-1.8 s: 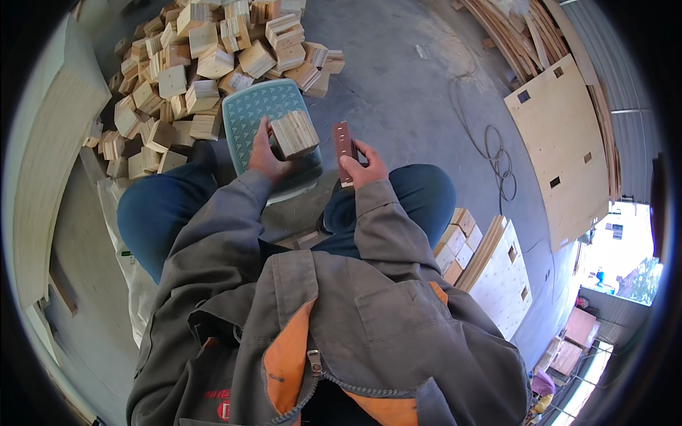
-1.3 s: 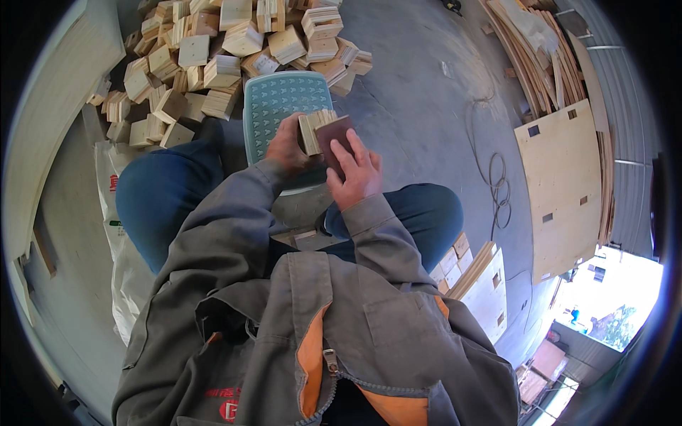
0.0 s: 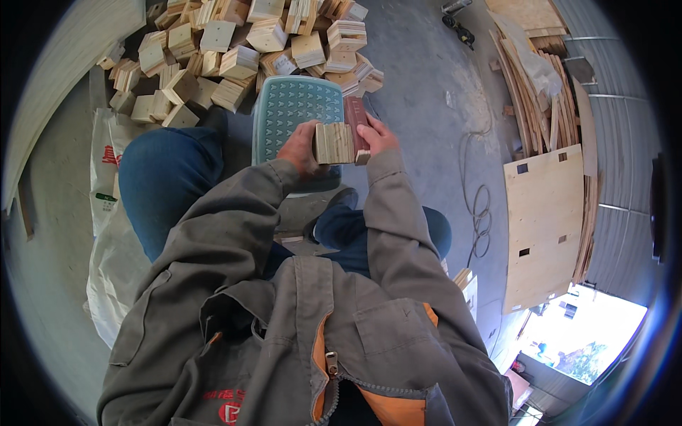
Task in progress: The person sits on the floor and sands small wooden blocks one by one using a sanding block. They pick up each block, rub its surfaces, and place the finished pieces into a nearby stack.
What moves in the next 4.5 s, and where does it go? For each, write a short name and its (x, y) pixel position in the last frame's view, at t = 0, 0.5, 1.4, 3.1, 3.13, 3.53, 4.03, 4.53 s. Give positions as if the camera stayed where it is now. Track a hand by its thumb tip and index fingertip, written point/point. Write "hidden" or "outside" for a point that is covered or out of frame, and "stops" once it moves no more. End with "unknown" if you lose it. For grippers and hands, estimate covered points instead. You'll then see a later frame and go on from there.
reddish-brown sanding block: (357, 129) (360, 171) (355, 166) (337, 177) (338, 177) (335, 111) (342, 174) (352, 108)
right hand: (360, 128)/(360, 113) (356, 176)/(369, 154) (343, 188)/(351, 160) (331, 200)/(332, 174) (332, 201)/(332, 175) (328, 136)/(332, 109) (334, 197)/(337, 170) (342, 132)/(348, 107)

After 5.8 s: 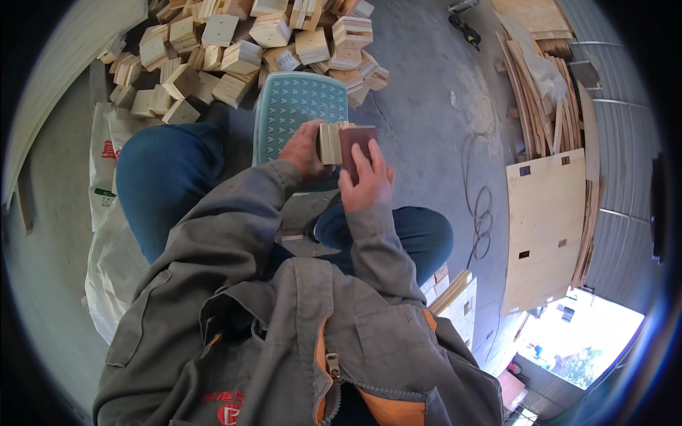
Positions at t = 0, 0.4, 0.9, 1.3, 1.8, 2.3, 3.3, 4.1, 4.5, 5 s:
reddish-brown sanding block: (359, 152) (361, 151) (361, 130) (359, 158) (359, 113) (361, 169) (365, 166) (370, 176) (370, 141) (352, 149)
right hand: (345, 175)/(355, 147) (351, 172)/(358, 146) (349, 155)/(356, 128) (349, 181)/(355, 153) (348, 137)/(354, 112) (349, 191)/(357, 164) (354, 185)/(362, 160) (357, 196)/(369, 169) (360, 163)/(369, 136) (342, 175)/(347, 147)

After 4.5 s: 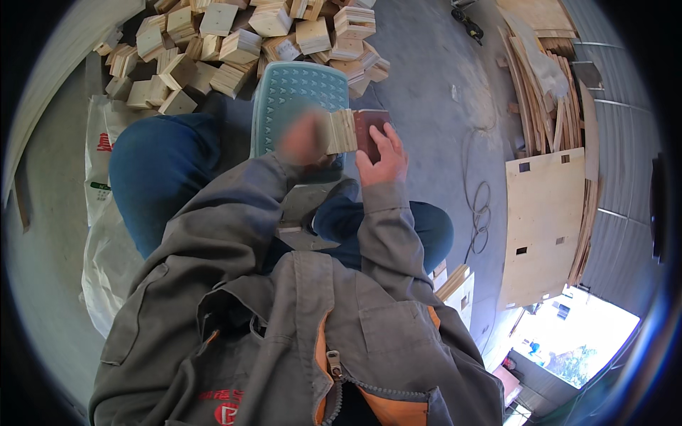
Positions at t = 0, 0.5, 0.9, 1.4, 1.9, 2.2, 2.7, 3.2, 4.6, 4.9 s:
layered plywood block: (340, 131) (335, 129) (339, 128) (304, 103) (281, 90) (289, 94) (293, 100) (257, 69) (225, 54) (226, 56)
reddish-brown sanding block: (372, 133) (353, 142) (357, 165) (350, 163) (342, 163) (339, 160) (329, 145) (261, 182) (264, 118) (347, 94)
left hand: (331, 154)/(326, 122) (333, 153)/(328, 115) (328, 150)/(324, 113) (312, 129)/(292, 95) (281, 90)/(280, 96) (289, 93)/(289, 100) (291, 99)/(289, 105) (243, 69)/(257, 80) (209, 58)/(224, 49) (212, 61)/(225, 53)
right hand: (361, 155)/(371, 129) (343, 168)/(348, 140) (344, 188)/(363, 161) (340, 181)/(361, 158) (334, 179)/(353, 156) (330, 177)/(349, 153) (316, 169)/(335, 141) (270, 206)/(265, 172) (273, 147)/(279, 117) (339, 107)/(355, 94)

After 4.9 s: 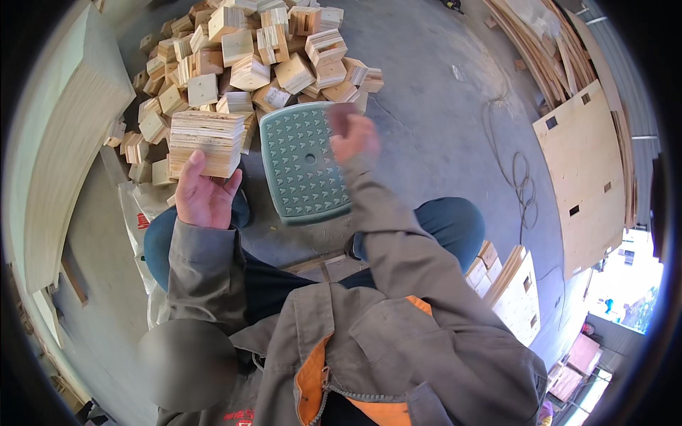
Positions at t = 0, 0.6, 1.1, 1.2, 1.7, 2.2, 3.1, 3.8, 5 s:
layered plywood block: (206, 143) (213, 145) (220, 144) (221, 145) (224, 144) (237, 142) (327, 173) (349, 182) (506, 179)
reddish-brown sanding block: (342, 120) (291, 178) (350, 150) (324, 160) (385, 146) (331, 158) (339, 167) (349, 179) (337, 174)
left hand: (194, 154)/(205, 137) (203, 156)/(211, 140) (212, 152)/(217, 139) (213, 153)/(217, 141) (218, 152)/(221, 141) (229, 151)/(233, 139) (310, 201)/(319, 151) (330, 221)/(344, 154) (312, 159)/(308, 135)
right hand: (339, 136)/(350, 117) (305, 198)/(304, 169) (345, 173)/(360, 148) (325, 186)/(334, 157) (371, 165)/(392, 145) (326, 188)/(333, 160) (341, 214)/(367, 148) (351, 226)/(379, 150) (494, 200)/(524, 184)

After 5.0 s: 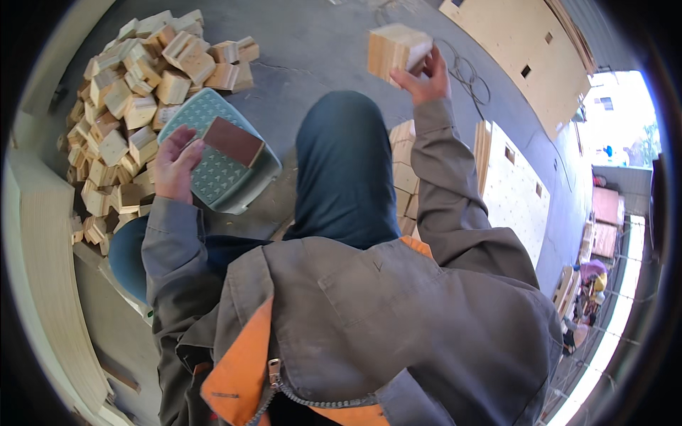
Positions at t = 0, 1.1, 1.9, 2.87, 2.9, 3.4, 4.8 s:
layered plywood block: (399, 53) (369, 226) (371, 223) (377, 224) (377, 224) (375, 224) hidden
left hand: (195, 142)/(187, 126) (201, 158)/(195, 149) (208, 174)/(198, 164) (211, 174)/(200, 166) (211, 174)/(200, 166) (214, 169)/(204, 160) (211, 150)/(200, 142)
right hand: (391, 77)/(420, 47) (357, 230)/(374, 229) (358, 234)/(374, 229) (349, 229)/(357, 220) (349, 230)/(358, 220) (360, 237)/(368, 228) (273, 114)/(277, 66)

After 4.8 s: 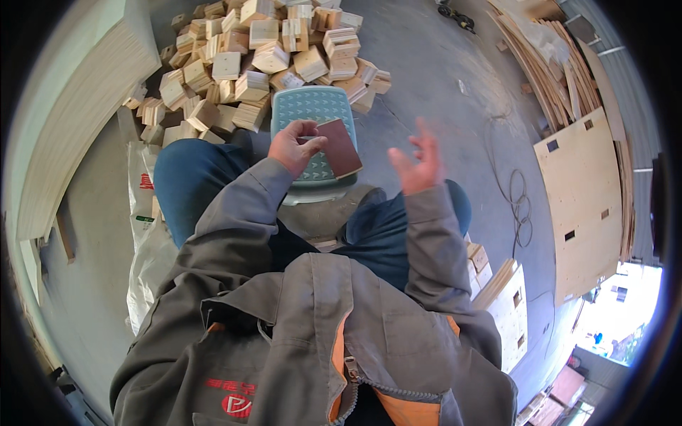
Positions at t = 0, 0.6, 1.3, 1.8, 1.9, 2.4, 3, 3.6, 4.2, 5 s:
reddish-brown sanding block: (339, 148) (337, 143) (332, 142) (334, 143) (333, 143) (335, 146) (335, 146) (337, 147) (335, 147) (357, 135)
left hand: (324, 141)/(316, 127) (310, 155)/(307, 138) (311, 150)/(306, 134) (302, 137)/(294, 126) (301, 140)/(293, 129) (311, 151)/(303, 130) (313, 149)/(303, 127) (314, 149)/(306, 130) (315, 151)/(308, 131) (312, 104)/(296, 77)
right hand: (393, 155)/(420, 122) (335, 163)/(346, 135) (337, 161)/(346, 137) (335, 164)/(347, 136) (334, 163)/(347, 136) (340, 165)/(351, 139) (338, 165)/(351, 137) (348, 154)/(352, 140) (339, 168)/(352, 136) (346, 157)/(366, 126)

